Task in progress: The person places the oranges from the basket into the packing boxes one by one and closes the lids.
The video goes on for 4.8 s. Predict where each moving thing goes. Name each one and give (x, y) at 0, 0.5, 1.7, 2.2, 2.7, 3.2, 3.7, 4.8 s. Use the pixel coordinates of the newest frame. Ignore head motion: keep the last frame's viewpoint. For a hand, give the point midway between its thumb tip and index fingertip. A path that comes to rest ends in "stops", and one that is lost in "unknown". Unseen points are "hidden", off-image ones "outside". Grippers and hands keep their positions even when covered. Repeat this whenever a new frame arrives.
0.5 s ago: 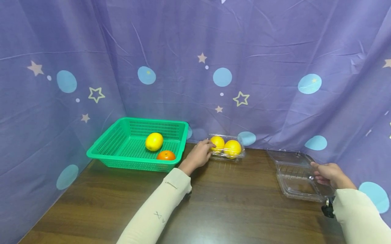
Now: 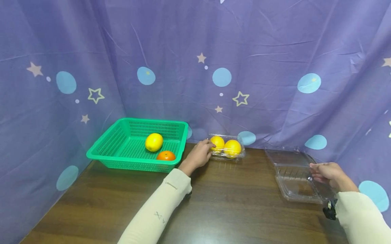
clear plastic clamshell box: hidden (293, 171) (256, 154) (243, 157) (232, 158) (227, 159) stops
orange tangerine: (166, 157) (166, 157) (166, 157) (166, 157) (166, 157) (166, 157) (168, 156) (190, 135)
left hand: (209, 150) (209, 149) (209, 148) (198, 139) (180, 140) (171, 148) (168, 156) (191, 134)

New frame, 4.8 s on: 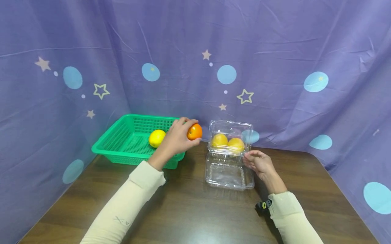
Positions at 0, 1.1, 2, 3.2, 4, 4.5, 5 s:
orange tangerine: (194, 131) (223, 168) (218, 174) stops
yellow citrus fruit: (157, 138) (157, 138) (157, 138) (164, 121) (231, 151) (239, 169) (236, 172)
left hand: (194, 131) (222, 169) (166, 128) (166, 121) (232, 151) (240, 166) (210, 126)

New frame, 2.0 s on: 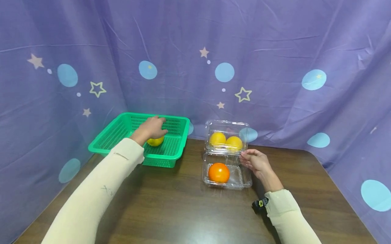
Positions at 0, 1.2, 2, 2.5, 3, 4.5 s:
yellow citrus fruit: (155, 139) (161, 119) (229, 150) (237, 168) (234, 170) (234, 170)
left hand: (163, 127) (163, 120) (230, 150) (238, 165) (208, 125) unknown

